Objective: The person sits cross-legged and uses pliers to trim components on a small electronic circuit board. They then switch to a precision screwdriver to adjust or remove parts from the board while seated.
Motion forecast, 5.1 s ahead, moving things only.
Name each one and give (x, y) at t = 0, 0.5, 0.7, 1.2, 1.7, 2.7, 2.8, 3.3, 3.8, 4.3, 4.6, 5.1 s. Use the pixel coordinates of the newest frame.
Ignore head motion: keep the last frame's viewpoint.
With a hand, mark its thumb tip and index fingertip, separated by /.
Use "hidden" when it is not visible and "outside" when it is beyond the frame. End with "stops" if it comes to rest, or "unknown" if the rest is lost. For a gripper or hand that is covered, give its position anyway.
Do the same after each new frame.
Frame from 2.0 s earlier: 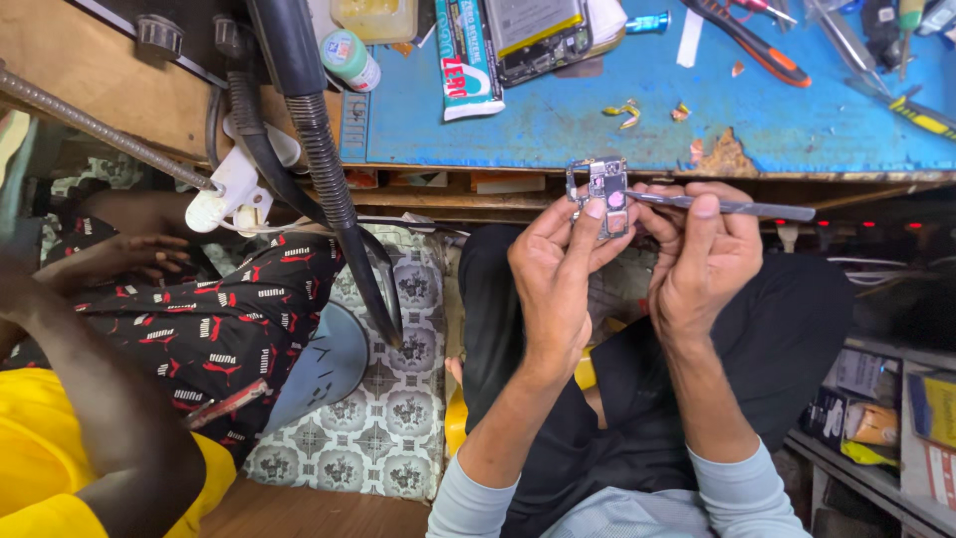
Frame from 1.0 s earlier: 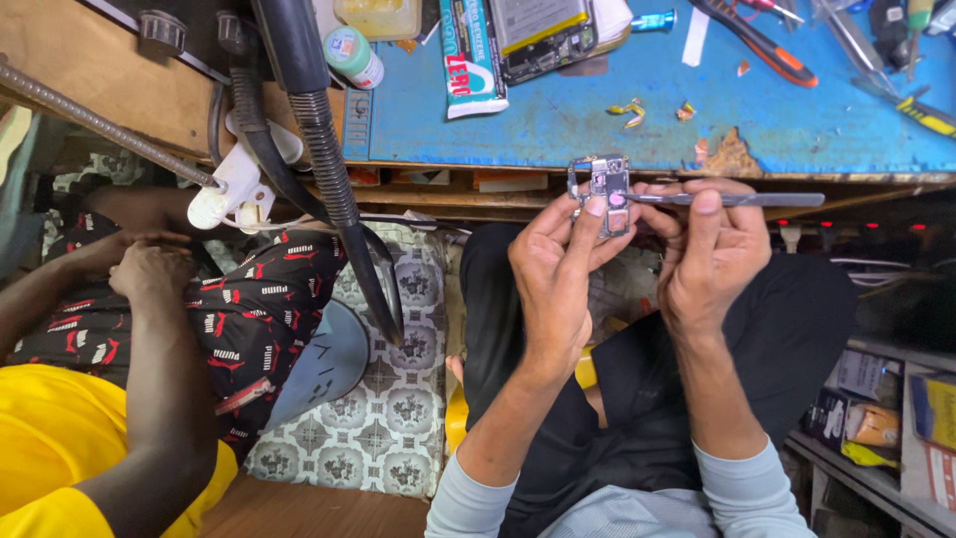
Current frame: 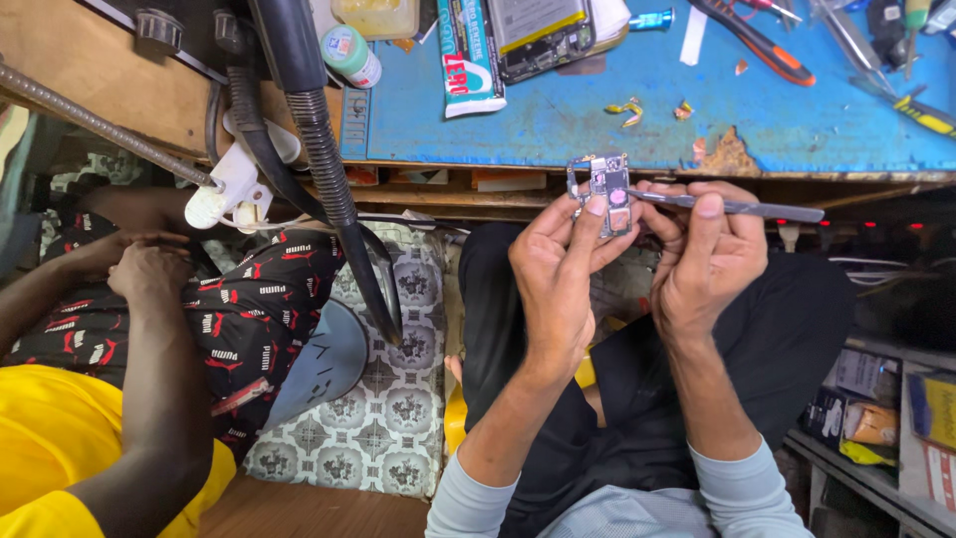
small phone circuit board: (603, 191) (608, 194) (604, 192) (599, 188) (600, 189) (604, 189) (604, 189) (604, 189) (604, 188) (603, 189) (611, 189) (624, 202)
flat metal tweezers: (726, 206) (726, 247) (708, 269) (650, 291) (655, 290) (656, 290) (655, 289) (659, 289) (660, 290) (661, 290) (721, 273) (780, 270)
right hand: (712, 198)/(696, 188) (723, 245)/(727, 226) (696, 252)/(699, 240) (634, 262)/(635, 251) (640, 259)/(638, 248) (640, 255)/(637, 245) (641, 252)/(637, 243) (645, 253)/(642, 244) (647, 257)/(641, 247) (650, 256)/(643, 247) (707, 258)/(713, 239) (774, 275)/(775, 243)

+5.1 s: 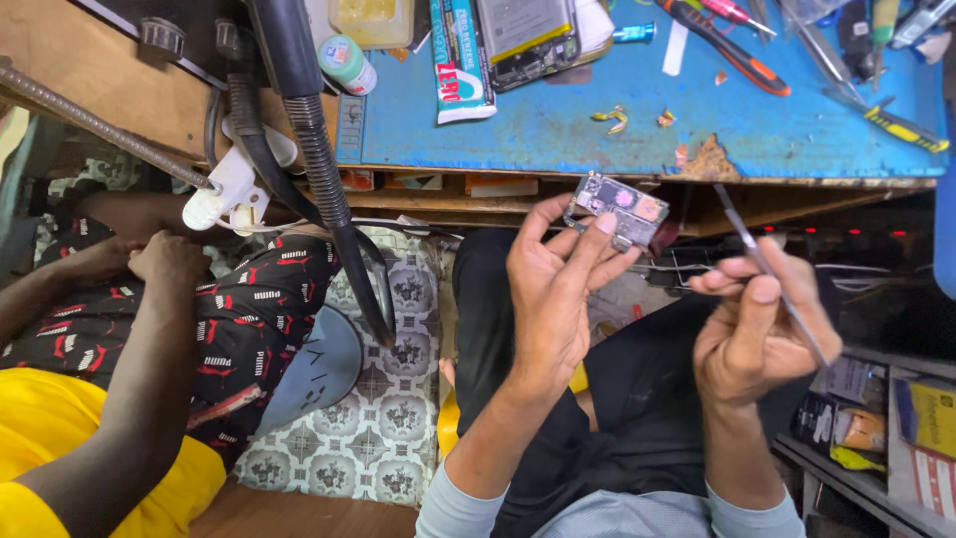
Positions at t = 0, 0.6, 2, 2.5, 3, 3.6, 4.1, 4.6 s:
flat metal tweezers: (771, 275) (718, 273) (717, 251) stops
left hand: (605, 221)/(596, 198) (599, 201)/(609, 199) (635, 210)/(617, 189) stops
right hand: (765, 279)/(766, 249) (703, 262)/(711, 242) (714, 242)/(711, 230) (707, 239)/(704, 226) stops

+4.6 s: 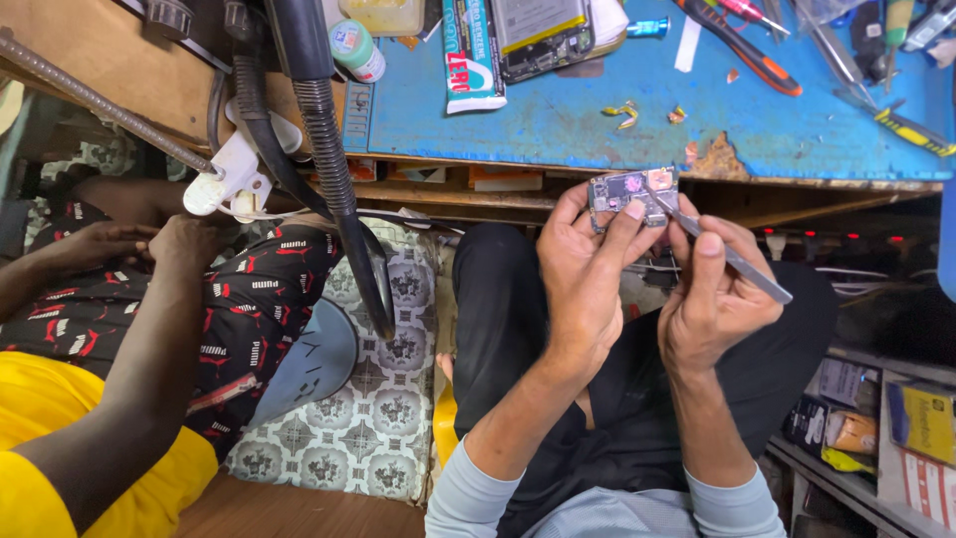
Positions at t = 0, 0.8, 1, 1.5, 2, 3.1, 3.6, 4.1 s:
small phone circuit board: (633, 194) (604, 208) (597, 194) (592, 179) (595, 174) (596, 180) (596, 183) (600, 187)
flat metal tweezers: (717, 244) (715, 276) (688, 288) (660, 281) (649, 278) (653, 280) (662, 282) (663, 282)
left hand: (634, 204)/(620, 183) (597, 208)/(597, 173) (589, 203)/(586, 170) (594, 198)/(585, 159) (601, 199)/(587, 150) (599, 204)/(586, 154) (601, 204)/(582, 151) (600, 204)/(575, 139)
right hand: (708, 234)/(704, 221) (698, 263)/(712, 247) (665, 266)/(674, 255) (642, 248)/(647, 239) (633, 249)/(634, 241) (637, 247)/(636, 239) (647, 243)/(646, 236) (652, 250)/(648, 249)

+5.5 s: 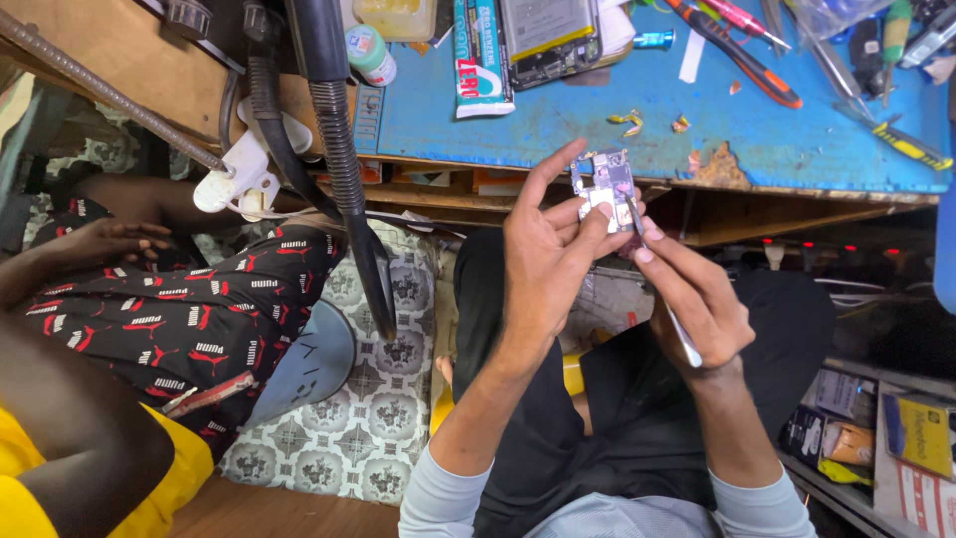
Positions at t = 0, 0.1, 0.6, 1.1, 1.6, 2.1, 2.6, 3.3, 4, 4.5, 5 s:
flat metal tweezers: (662, 281) (663, 281) (732, 247) (729, 218) (730, 217) (731, 214) (734, 216) (732, 218) (790, 214) (818, 147) (801, 138)
left hand: (605, 206)/(581, 141) (605, 206)/(581, 140) (614, 207)/(584, 145) (608, 202)/(583, 144) (610, 202)/(582, 144) (610, 203)/(584, 142) (610, 203)/(582, 142) (608, 205)/(580, 143) (606, 209)/(579, 145) (617, 211)/(594, 151) (605, 210)/(609, 180)
right hand: (652, 249)/(643, 245) (654, 248)/(645, 245) (719, 237)/(711, 215) (721, 210)/(707, 198) (716, 207)/(701, 195) (716, 204)/(700, 195) (723, 205)/(706, 195) (719, 210)/(704, 199) (771, 173)/(782, 158) (838, 149)/(839, 144) (946, 105)/(941, 79)

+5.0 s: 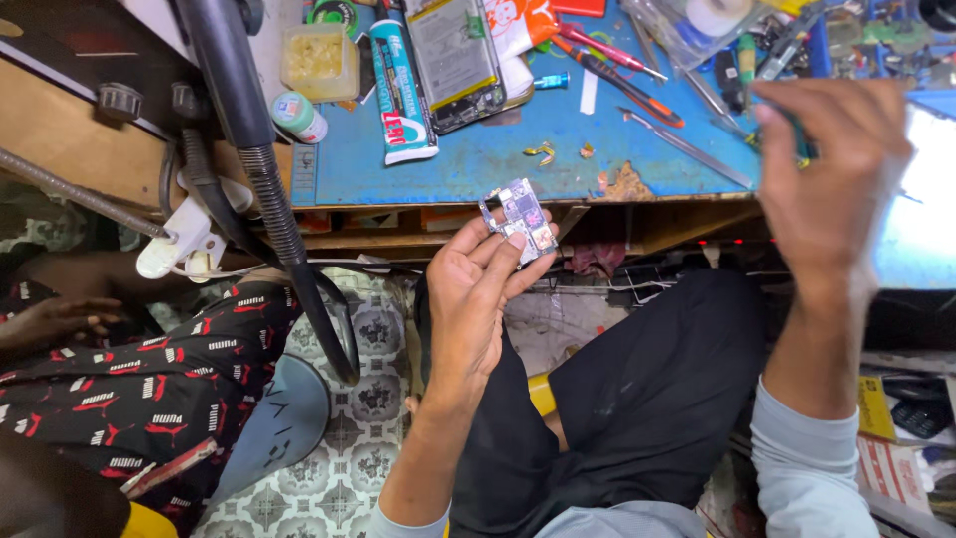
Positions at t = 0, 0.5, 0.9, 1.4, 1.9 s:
yellow and black utility knife: (757, 140) (780, 151) (799, 129) (595, 280) (584, 280)
left hand: (520, 236)/(523, 207) (533, 241)/(537, 209) (526, 232)/(538, 211) (532, 234)/(547, 221) (530, 234)/(546, 221)
right hand: (780, 115)/(770, 96) (818, 161)/(816, 140) (790, 179)/(788, 141) (577, 260)/(582, 246) (564, 259)/(566, 249)

